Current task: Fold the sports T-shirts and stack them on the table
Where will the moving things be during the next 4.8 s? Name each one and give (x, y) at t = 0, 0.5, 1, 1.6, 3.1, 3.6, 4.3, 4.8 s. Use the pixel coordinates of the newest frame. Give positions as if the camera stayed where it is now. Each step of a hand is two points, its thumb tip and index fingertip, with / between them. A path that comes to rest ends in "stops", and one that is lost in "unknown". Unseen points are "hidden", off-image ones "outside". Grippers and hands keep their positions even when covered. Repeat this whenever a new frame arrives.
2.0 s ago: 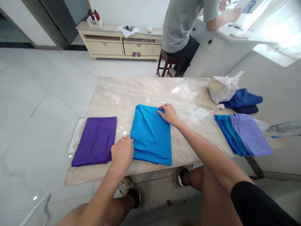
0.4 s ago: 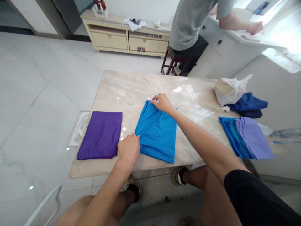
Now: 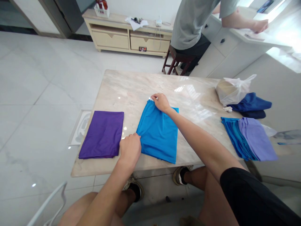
bright blue sports T-shirt: (159, 132) (159, 132) (159, 132) (158, 132) (161, 129) (170, 116) (174, 119) (175, 116)
left hand: (138, 136)/(135, 140) (135, 136)/(136, 140) (135, 138)/(137, 141) (135, 138)/(138, 141) (155, 122)/(148, 128) (157, 109)/(150, 109) (161, 114)/(153, 113) (154, 104)/(147, 106)
right hand: (153, 98)/(151, 99) (160, 102)/(159, 104) (164, 101)/(162, 103) (150, 99)/(149, 99) (172, 126)/(174, 126) (193, 110)/(190, 109) (198, 106)/(192, 109) (204, 106)/(203, 112)

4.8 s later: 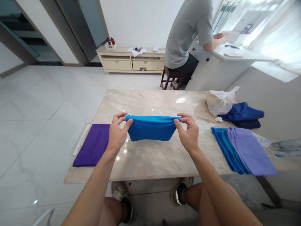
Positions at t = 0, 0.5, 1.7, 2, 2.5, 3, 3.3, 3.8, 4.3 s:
bright blue sports T-shirt: (152, 127) (151, 140) (151, 145) (147, 153) (88, 177) (72, 131) (97, 142) (98, 146) (96, 146)
left hand: (133, 118)/(131, 120) (133, 122)/(131, 126) (142, 146)/(138, 145) (141, 153)/(136, 150) (63, 186)/(59, 183) (50, 134)/(52, 134) (89, 151)/(85, 149) (91, 160)/(91, 165) (115, 145)/(115, 133)
right hand: (175, 119)/(178, 123) (170, 122)/(173, 125) (168, 140)/(173, 138) (177, 141)/(181, 140) (174, 149)/(178, 147) (168, 147)/(172, 146) (165, 146)/(169, 145) (163, 147)/(168, 147) (164, 151)/(167, 147)

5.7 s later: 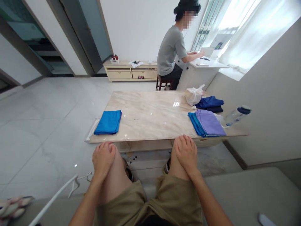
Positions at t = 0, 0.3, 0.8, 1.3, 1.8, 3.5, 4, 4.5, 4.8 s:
lavender printed sports T-shirt: (210, 122) (210, 122) (210, 122) (210, 122) (210, 122) (207, 119) (196, 104) (157, 116) (136, 122)
right hand: (178, 144)/(179, 136) (175, 145)/(176, 136) (175, 145)/(176, 136) (175, 145)/(176, 136) (175, 145)/(176, 137) (206, 122)/(207, 123) (207, 82)/(207, 87) unknown

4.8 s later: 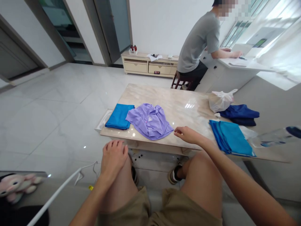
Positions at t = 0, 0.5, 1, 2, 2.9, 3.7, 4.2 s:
lavender printed sports T-shirt: (150, 121) (156, 120) (169, 117) (172, 121) stops
left hand: (125, 145)/(125, 142) (149, 121)/(147, 116) (163, 127)/(163, 129) (167, 110)/(164, 107) (155, 110)/(151, 110) (158, 109)/(156, 111) (153, 104)/(155, 106)
right hand: (174, 133)/(174, 135) (164, 126)/(164, 121) (184, 117)/(182, 118) (171, 113)/(171, 114) (160, 118)/(162, 116) (164, 109)/(166, 113) (163, 106)/(162, 110)

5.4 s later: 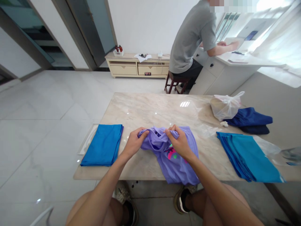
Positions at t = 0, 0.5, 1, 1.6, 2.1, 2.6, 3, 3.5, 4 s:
lavender printed sports T-shirt: (173, 153) (171, 162) hidden outside (173, 172) (170, 146) (167, 147) (167, 151) (167, 150)
left hand: (149, 130)/(149, 132) (132, 156)/(125, 159) unknown
right hand: (165, 128)/(172, 135) (195, 158)/(199, 158) unknown

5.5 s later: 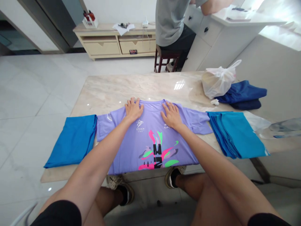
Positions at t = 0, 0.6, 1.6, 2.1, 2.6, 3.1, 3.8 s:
left hand: (141, 104)/(139, 99) (136, 102)/(141, 104) (141, 114)/(140, 106) (140, 111)/(138, 102) (129, 126)/(125, 114) (134, 137)/(131, 125) (142, 138)/(139, 127)
right hand: (162, 112)/(162, 104) (162, 112)/(163, 105) (163, 112)/(163, 104) (160, 107)/(162, 99) (171, 116)/(173, 104) (167, 130)/(168, 120) (176, 122)/(175, 120)

